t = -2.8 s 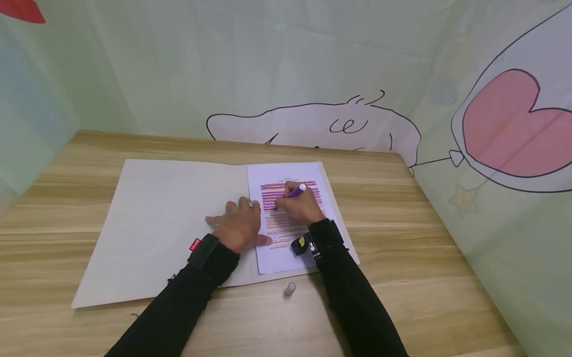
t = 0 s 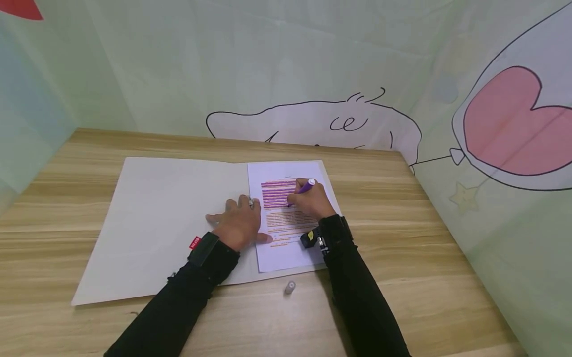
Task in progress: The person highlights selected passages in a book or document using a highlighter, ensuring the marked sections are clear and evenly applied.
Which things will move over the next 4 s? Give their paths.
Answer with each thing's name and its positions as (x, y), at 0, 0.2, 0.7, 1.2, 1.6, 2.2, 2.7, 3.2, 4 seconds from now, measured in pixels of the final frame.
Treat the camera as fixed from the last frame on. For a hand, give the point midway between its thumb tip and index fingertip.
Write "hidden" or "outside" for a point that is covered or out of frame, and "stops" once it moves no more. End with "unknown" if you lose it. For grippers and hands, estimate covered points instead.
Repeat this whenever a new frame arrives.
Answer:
purple highlighter pen: (303, 190) (303, 190) (307, 190) (309, 189) (310, 189) (314, 189) (317, 188) (320, 188) (324, 187)
right hand: (283, 198) (284, 199) (286, 198) (289, 198) (290, 198) (294, 197) (296, 197) (298, 197) (303, 197)

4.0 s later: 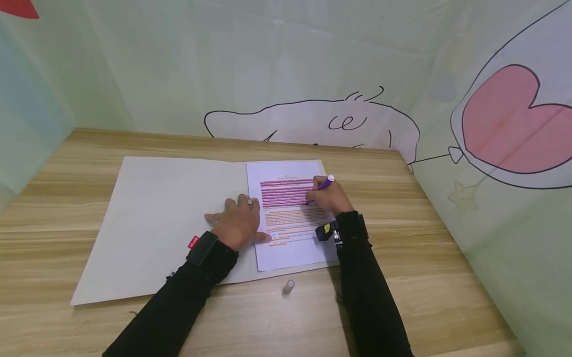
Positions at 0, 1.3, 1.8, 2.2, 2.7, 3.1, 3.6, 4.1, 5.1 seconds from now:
purple highlighter pen: (323, 186) (330, 187) (333, 186) (334, 186) (338, 186) (340, 186) (346, 183) (291, 189) (285, 195)
right hand: (301, 196) (307, 195) (310, 195) (312, 196) (315, 195) (318, 195) (319, 188) (268, 195) (261, 204)

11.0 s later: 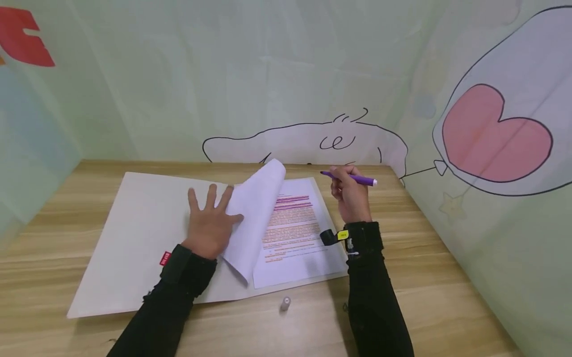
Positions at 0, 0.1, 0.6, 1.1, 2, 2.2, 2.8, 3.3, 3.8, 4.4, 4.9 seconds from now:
purple highlighter pen: (351, 178) (351, 177) (347, 178) (320, 189) (320, 197) (321, 196) (326, 191) (324, 189) (294, 199) (283, 205) (282, 205)
printed page with many highlighted lines: (252, 216) (252, 219) (242, 224) (226, 220) (216, 226) (216, 226) (213, 227) (214, 229) (216, 235) stops
left hand: (225, 219) (230, 224) (267, 232) (252, 236) (256, 247) (254, 239) (252, 238) (255, 246) (265, 246) (266, 247) unknown
right hand: (324, 171) (324, 171) (318, 172) (295, 188) (295, 196) (297, 195) (302, 191) (299, 189) (270, 202) (260, 210) (258, 212)

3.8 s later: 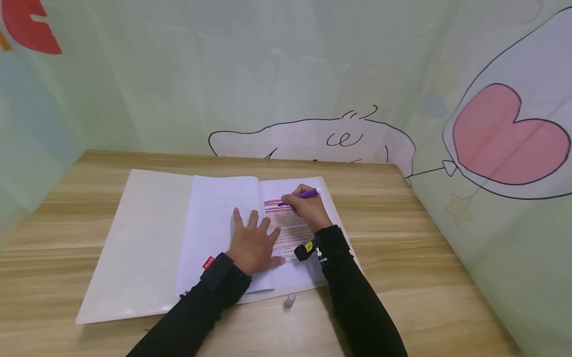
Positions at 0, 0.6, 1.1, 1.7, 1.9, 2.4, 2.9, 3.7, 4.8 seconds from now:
purple highlighter pen: (301, 196) (289, 202) (289, 202) (287, 205) (288, 204) (290, 204) (292, 203) (295, 202) (298, 202)
right hand: (277, 199) (266, 206) (265, 208) (264, 210) (265, 210) (267, 210) (269, 209) (271, 209) (275, 209)

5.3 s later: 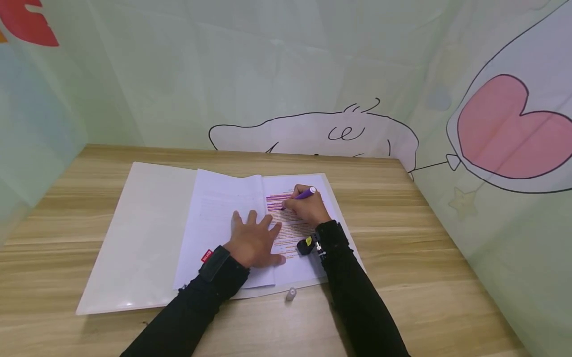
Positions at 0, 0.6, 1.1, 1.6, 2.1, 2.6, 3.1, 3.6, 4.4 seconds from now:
purple highlighter pen: (301, 197) (303, 197) (305, 196) (307, 196) (309, 196) (311, 195) (313, 195) (314, 196) (318, 195)
right hand: (278, 204) (280, 204) (282, 203) (284, 203) (286, 203) (288, 202) (289, 202) stops

